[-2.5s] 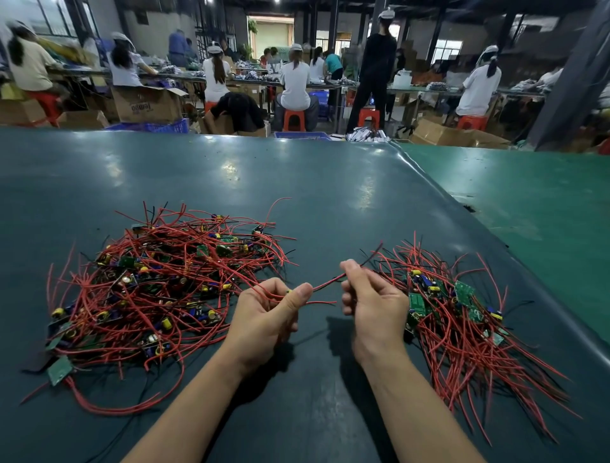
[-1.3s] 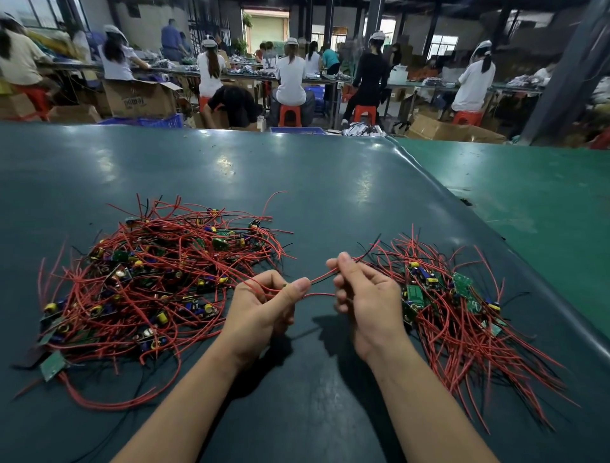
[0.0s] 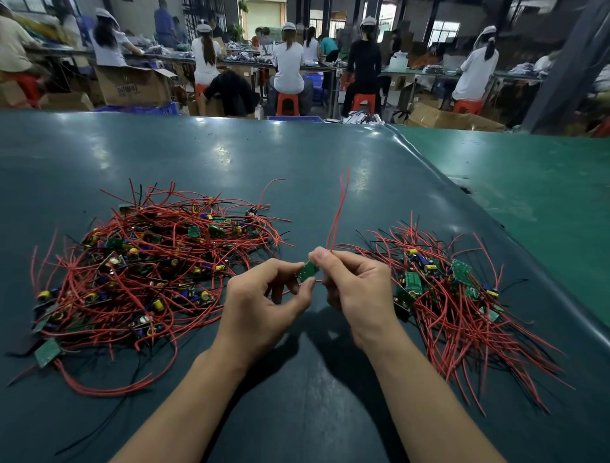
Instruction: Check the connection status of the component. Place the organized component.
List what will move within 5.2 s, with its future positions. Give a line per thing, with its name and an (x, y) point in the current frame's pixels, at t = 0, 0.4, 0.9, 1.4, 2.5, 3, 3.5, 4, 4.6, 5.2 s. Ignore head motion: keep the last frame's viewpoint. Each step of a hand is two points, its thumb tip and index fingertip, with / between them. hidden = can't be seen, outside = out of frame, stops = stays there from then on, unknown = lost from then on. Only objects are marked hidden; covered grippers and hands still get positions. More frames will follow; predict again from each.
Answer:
small green circuit board with red and black wires: (307, 272) (310, 283) (288, 251) (352, 244) (446, 279) stops
small green circuit board with red and black wires: hidden hidden hidden hidden hidden (312, 248) (301, 260) (300, 264) (298, 262) (277, 251)
left hand: (311, 280)/(305, 265) (313, 288)/(306, 278) (283, 260)/(283, 237) (281, 258)/(271, 224) (304, 279)/(303, 285) (299, 260)/(309, 261) (297, 266)/(292, 239) (307, 278)/(312, 258) (293, 260)/(288, 263) (272, 246)/(262, 257)
right hand: (316, 251)/(309, 261) (374, 231)/(367, 240) (333, 238)/(303, 277) (367, 230)/(332, 260) (294, 284)/(287, 268) (341, 234)/(323, 244) (304, 254)/(306, 257) (308, 260)/(305, 264) (311, 252)/(308, 258) (373, 230)/(364, 235)

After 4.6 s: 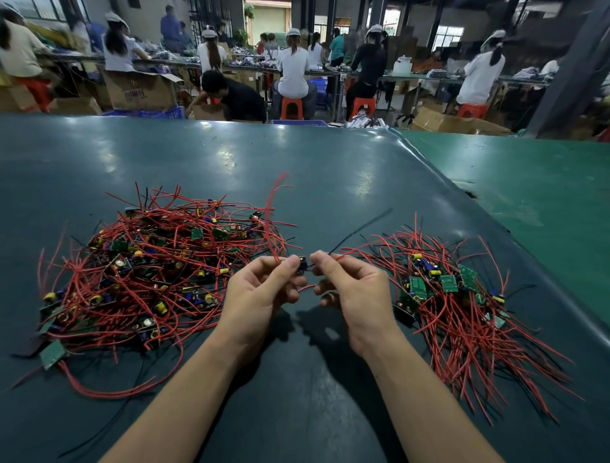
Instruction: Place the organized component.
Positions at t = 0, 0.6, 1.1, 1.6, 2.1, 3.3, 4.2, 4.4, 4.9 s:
small green circuit board with red and black wires: (302, 265) (281, 255) (301, 265) (257, 250) (276, 270) (310, 279) (297, 268) (308, 259) (439, 291)
left hand: (296, 264)/(292, 267) (276, 250)/(266, 261) (294, 259)/(287, 272) (249, 235)/(252, 246) (289, 267)/(272, 260) (314, 282)/(305, 264) (291, 272)/(287, 249) (293, 271)/(290, 242) (256, 284)/(247, 277)
right hand: (315, 255)/(312, 262) (378, 234)/(368, 239) (319, 250)/(309, 261) (393, 232)/(379, 243) (304, 270)/(291, 252) (379, 234)/(364, 245) (290, 280)/(283, 290) (303, 266)/(298, 284) (382, 262)/(370, 265)

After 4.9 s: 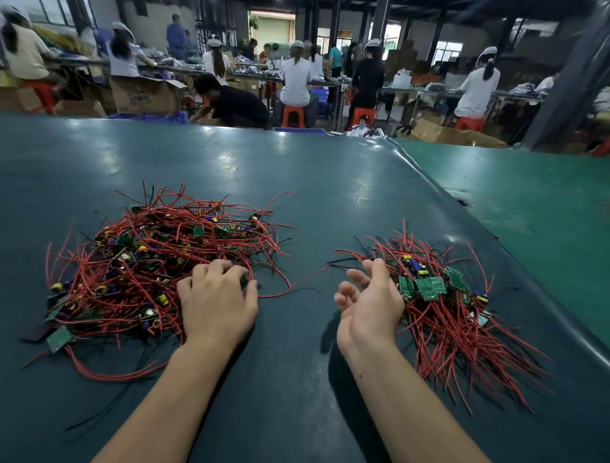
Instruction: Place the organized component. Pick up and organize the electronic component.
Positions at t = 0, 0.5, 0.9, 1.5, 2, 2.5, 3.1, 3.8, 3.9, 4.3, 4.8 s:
small green circuit board with red and black wires: hidden hidden hidden hidden hidden (299, 259) (300, 269) (291, 267) stops
left hand: (254, 280)/(245, 273) (230, 283)/(235, 270) (228, 265)/(214, 256) (197, 253)/(184, 222) (288, 272)/(294, 261) (304, 273)/(307, 300) (293, 273)/(297, 260) (296, 271)/(294, 258) (301, 272)/(303, 264) (297, 271)/(301, 263) (296, 273)/(302, 264)
right hand: (373, 261)/(362, 264) (350, 268)/(345, 264) (345, 265)/(339, 263) (338, 268)/(331, 265) (277, 301)/(269, 281) (346, 237)/(329, 249) (307, 256)/(304, 271) (317, 254)/(309, 264) (310, 260)/(305, 267) (350, 244)/(340, 254) (368, 247)/(356, 254)

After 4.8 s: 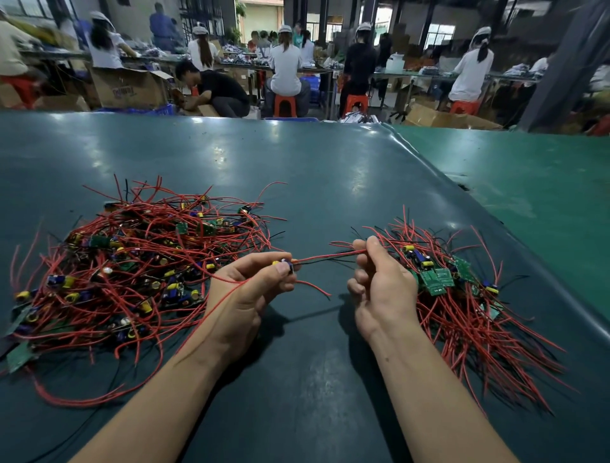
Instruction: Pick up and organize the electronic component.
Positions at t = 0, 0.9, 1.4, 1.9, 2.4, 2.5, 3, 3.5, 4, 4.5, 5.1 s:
small green circuit board with red and black wires: (284, 265) (297, 271) (288, 270) (262, 248) (270, 262) (284, 283) (296, 298) (284, 310) (264, 317) (276, 291) (434, 284)
left hand: (288, 270)/(294, 260) (302, 278)/(305, 261) (288, 275)/(294, 262) (267, 249)/(274, 244) (260, 238)/(283, 263) (281, 251)/(299, 280) (307, 279)/(313, 287) (306, 293)/(289, 303) (293, 307)/(262, 311) (286, 271)/(295, 269) (232, 249)/(236, 250)
right hand: (367, 238)/(354, 246) (306, 251)/(298, 264) (382, 231)/(363, 242) (383, 230)/(366, 276) (323, 237)/(299, 257) (302, 254)/(285, 272) (301, 263)/(297, 267) (323, 243)/(307, 255) (335, 243)/(325, 252) (278, 276)/(273, 293) (384, 251)/(376, 251)

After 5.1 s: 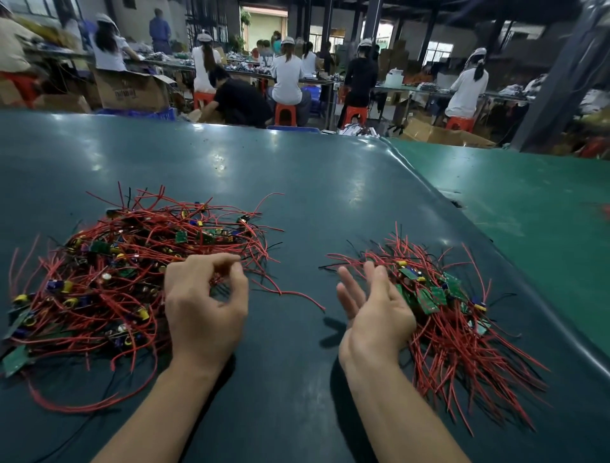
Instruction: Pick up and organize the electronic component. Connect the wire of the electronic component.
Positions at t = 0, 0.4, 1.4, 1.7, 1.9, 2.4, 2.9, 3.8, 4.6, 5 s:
small green circuit board with red and black wires: hidden hidden hidden (285, 281) (289, 273) (290, 305) (287, 281) (272, 283) (272, 277) (267, 276)
left hand: (231, 260)/(235, 261) (218, 284)/(216, 277) (300, 296)/(301, 275) (276, 290)/(272, 274) (271, 276)/(274, 269) (291, 282)/(299, 284) (275, 271)/(272, 272) (283, 286)/(280, 282) (289, 282)/(278, 281) (278, 277)/(271, 275)
right hand: (377, 267)/(370, 266) (336, 273)/(335, 265) (280, 293)/(267, 302) (307, 269)/(309, 267) (302, 276)/(302, 270) (290, 294)/(291, 301) (303, 273)/(302, 280) (349, 258)/(354, 273) (354, 247)/(342, 252) (362, 248)/(356, 272)

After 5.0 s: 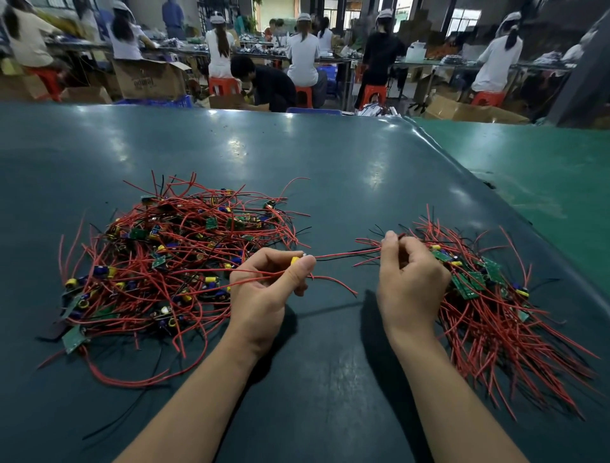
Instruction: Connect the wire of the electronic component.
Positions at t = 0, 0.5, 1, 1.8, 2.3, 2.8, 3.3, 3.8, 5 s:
small green circuit board with red and black wires: (299, 261) (281, 245) (308, 262) (299, 253) (370, 247) hidden hidden hidden hidden
left hand: (312, 261)/(305, 260) (293, 248)/(277, 241) (314, 271)/(317, 252) (305, 259)/(298, 236) (303, 259)/(295, 223) (236, 257)/(215, 242) (208, 254)/(213, 246) (295, 259)/(309, 248) (278, 238)/(284, 229)
right hand: (397, 232)/(390, 257) (376, 227)/(380, 220) (323, 252)/(315, 247) (403, 222)/(367, 246) (370, 230)/(358, 246) (409, 247)/(391, 252) (393, 248)/(379, 256) (295, 289)/(295, 254) (381, 228)/(374, 235)

